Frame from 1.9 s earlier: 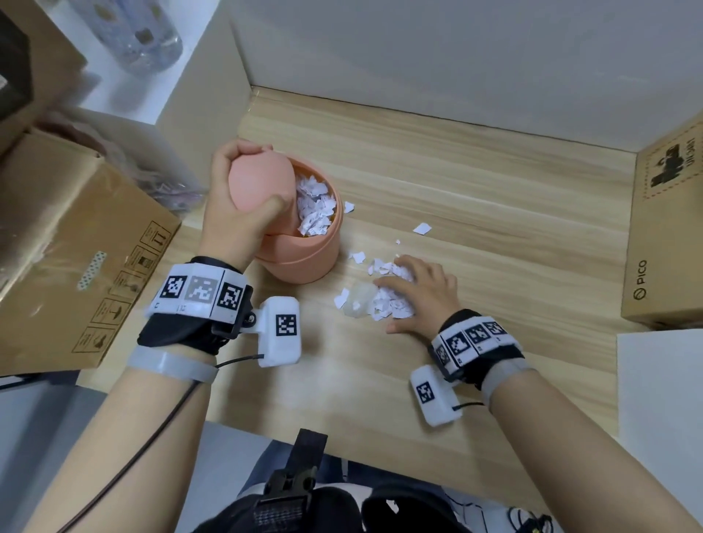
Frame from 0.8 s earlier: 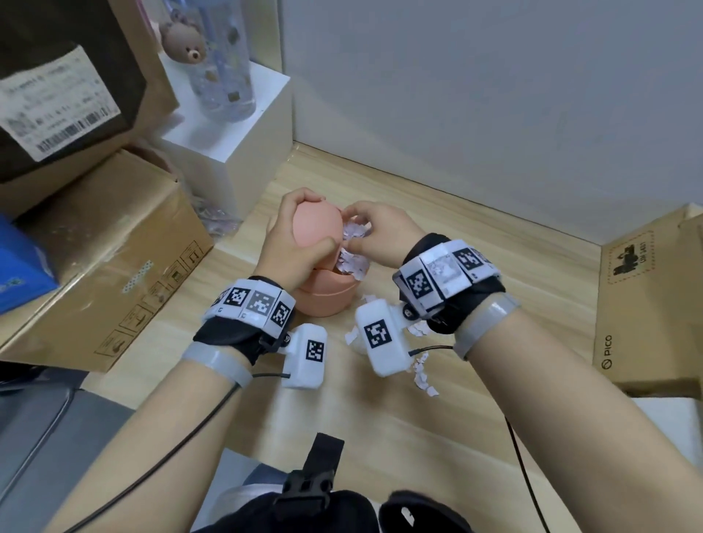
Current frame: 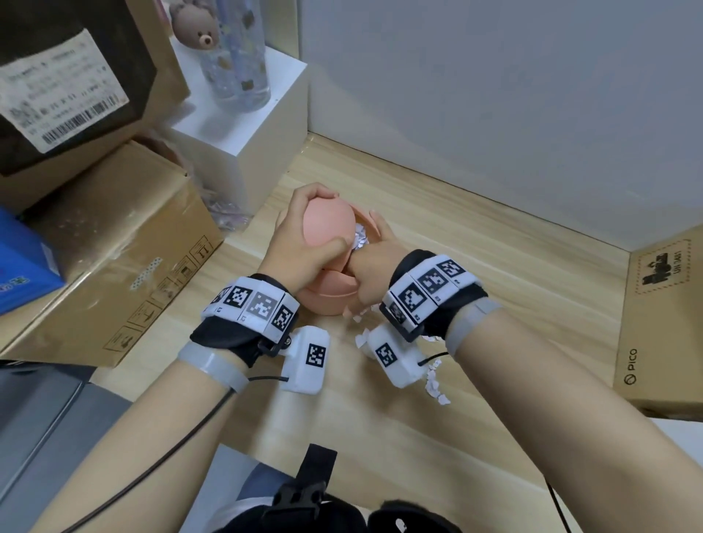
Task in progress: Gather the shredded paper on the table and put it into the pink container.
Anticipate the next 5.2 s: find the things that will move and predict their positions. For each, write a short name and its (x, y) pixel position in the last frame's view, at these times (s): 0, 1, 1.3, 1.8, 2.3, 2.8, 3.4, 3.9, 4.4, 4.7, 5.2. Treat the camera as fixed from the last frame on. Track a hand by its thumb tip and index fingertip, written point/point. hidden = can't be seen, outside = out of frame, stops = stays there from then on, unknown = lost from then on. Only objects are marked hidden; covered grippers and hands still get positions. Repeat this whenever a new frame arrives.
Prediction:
white shredded paper scraps: (433, 380) (433, 380) (433, 380) (391, 337) (438, 332) (416, 361) (420, 356) (442, 353) (415, 259) (401, 270) (409, 356)
pink container swing lid: (328, 223) (301, 192) (311, 188) (342, 201) (347, 228) (359, 240) (367, 248) stops
left hand: (345, 240)/(338, 193) (318, 208)/(306, 165) (325, 206)/(314, 161) (359, 218)/(348, 176) (366, 244)/(353, 199) (376, 257)/(362, 212) (377, 267)/(373, 222) (386, 269)/(379, 222) stops
right hand: (341, 308)/(348, 279) (418, 264)/(434, 240) (376, 267)/(385, 239) (378, 320)/(363, 304) (407, 364)/(387, 348) (415, 361)/(401, 337) (404, 370)/(412, 337) (436, 356)/(432, 354) (398, 267)/(396, 252) (395, 279)/(391, 234) (379, 325)/(382, 303)

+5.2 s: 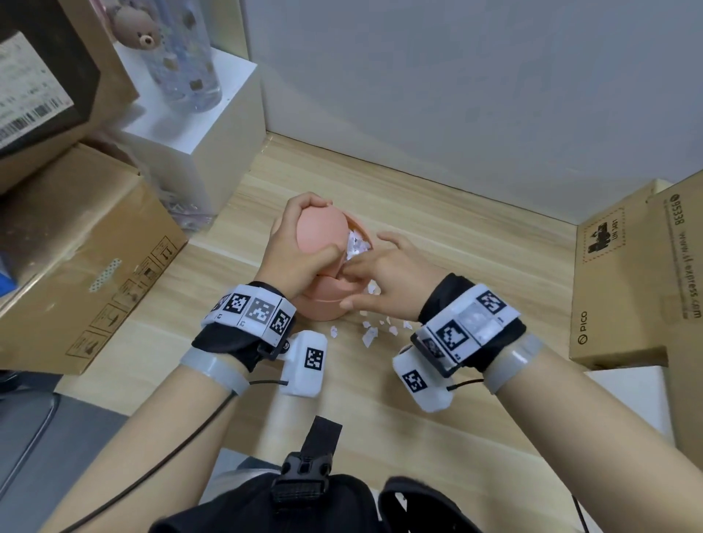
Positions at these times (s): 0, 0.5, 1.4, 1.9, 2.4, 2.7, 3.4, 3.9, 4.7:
white shredded paper scraps: (372, 330) (372, 330) (377, 334) (372, 328) (366, 318) (380, 312) (328, 226) (369, 290) (370, 316)
pink container swing lid: (323, 231) (325, 230) (313, 229) (294, 224) stops
left hand: (339, 247)/(333, 202) (340, 248)/(334, 202) (329, 244)/(316, 202) (311, 240)/(295, 199) stops
right hand: (339, 303)/(344, 284) (323, 308)/(342, 298) (380, 357)/(393, 358) (357, 340)/(378, 308) (367, 334)/(364, 336) (381, 303)/(381, 302) (335, 218)/(322, 217) (360, 299)/(363, 269) (381, 330)/(375, 333)

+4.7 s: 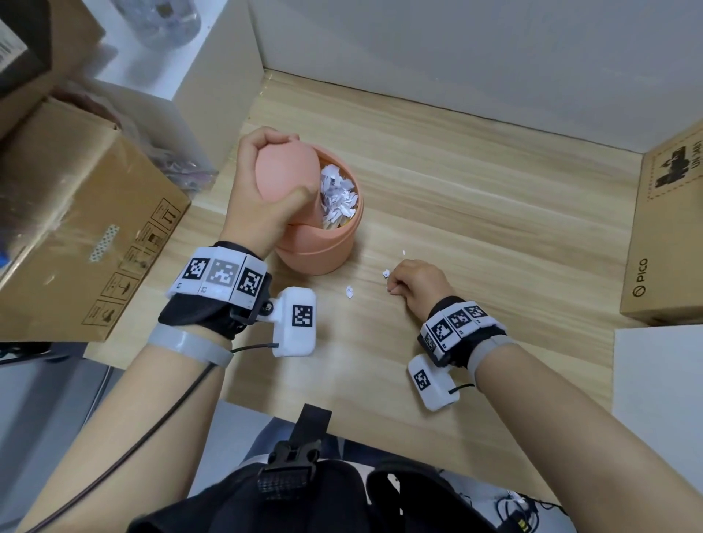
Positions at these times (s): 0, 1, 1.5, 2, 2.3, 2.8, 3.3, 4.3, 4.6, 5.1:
white shredded paper scraps: (388, 274) (331, 176) (390, 280) (389, 279) (388, 278) (388, 285) (349, 292) stops
right hand: (400, 288)/(395, 291) (339, 177)/(328, 168) (407, 293)/(408, 279) (400, 285)/(399, 289) (388, 287)/(392, 278) (390, 283)/(391, 283) (390, 246)/(390, 248) (406, 249)/(408, 242) (402, 252)/(402, 256) (351, 290)/(350, 293)

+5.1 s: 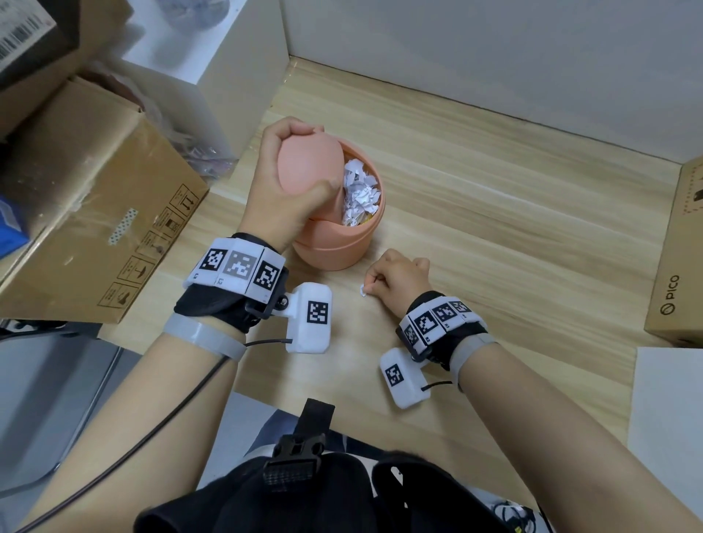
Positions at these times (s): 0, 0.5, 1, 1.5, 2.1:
white shredded paper scraps: (364, 290) (363, 292) (406, 187) (444, 172) (445, 170)
pink container swing lid: (311, 165) (311, 164) (364, 162) (411, 148) (411, 148)
left hand: (331, 186)/(311, 134) (333, 185)/(312, 132) (384, 184)/(376, 126) (434, 172)/(432, 109) (449, 176)/(427, 108)
right hand: (366, 288)/(365, 291) (361, 290)/(363, 292) (402, 190)/(414, 187) (443, 180)/(441, 178) (406, 263)/(413, 215)

